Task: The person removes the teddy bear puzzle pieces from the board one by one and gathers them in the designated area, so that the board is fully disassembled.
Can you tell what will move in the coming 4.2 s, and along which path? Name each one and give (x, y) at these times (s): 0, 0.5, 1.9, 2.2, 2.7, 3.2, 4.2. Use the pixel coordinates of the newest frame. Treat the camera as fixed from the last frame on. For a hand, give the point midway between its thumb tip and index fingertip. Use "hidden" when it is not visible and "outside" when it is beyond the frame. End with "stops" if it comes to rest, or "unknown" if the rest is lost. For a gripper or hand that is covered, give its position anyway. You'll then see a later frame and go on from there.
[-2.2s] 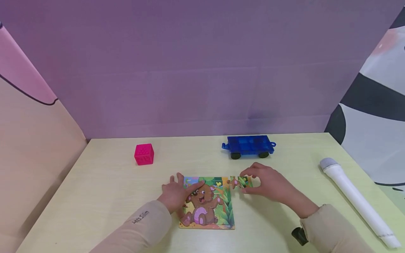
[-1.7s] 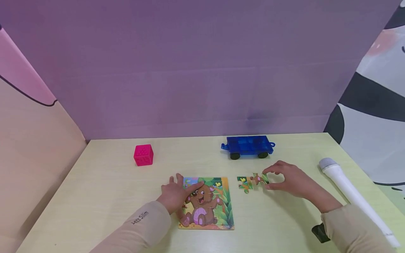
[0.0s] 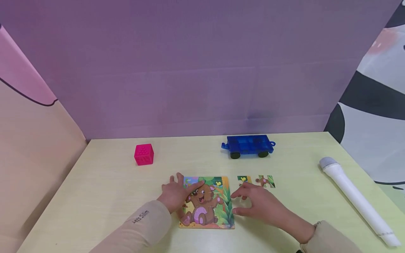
green leafy corner puzzle piece: (220, 216) (220, 216) (221, 213) (221, 212) (222, 210) (244, 197) (288, 183)
right hand: (238, 204) (232, 215) (232, 210) (229, 209) (230, 210) (251, 196) (296, 183)

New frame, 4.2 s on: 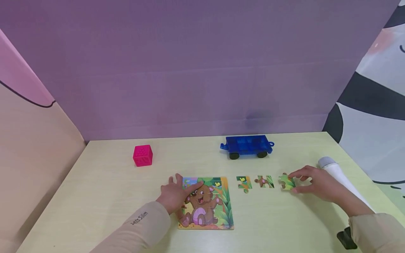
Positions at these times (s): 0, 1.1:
right hand: (295, 183) (284, 178)

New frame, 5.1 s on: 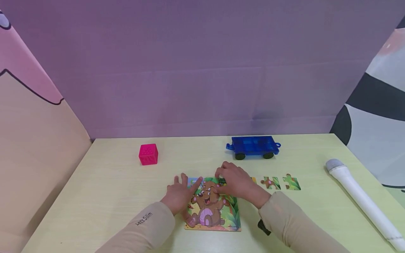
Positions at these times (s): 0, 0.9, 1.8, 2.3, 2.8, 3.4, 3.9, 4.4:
puzzle piece with bear forehead and ears: (212, 184) (220, 185) (255, 200) (256, 205) stops
right hand: (222, 183) (230, 184) (262, 199) (262, 205) (262, 204) (236, 199) (222, 200) (221, 201)

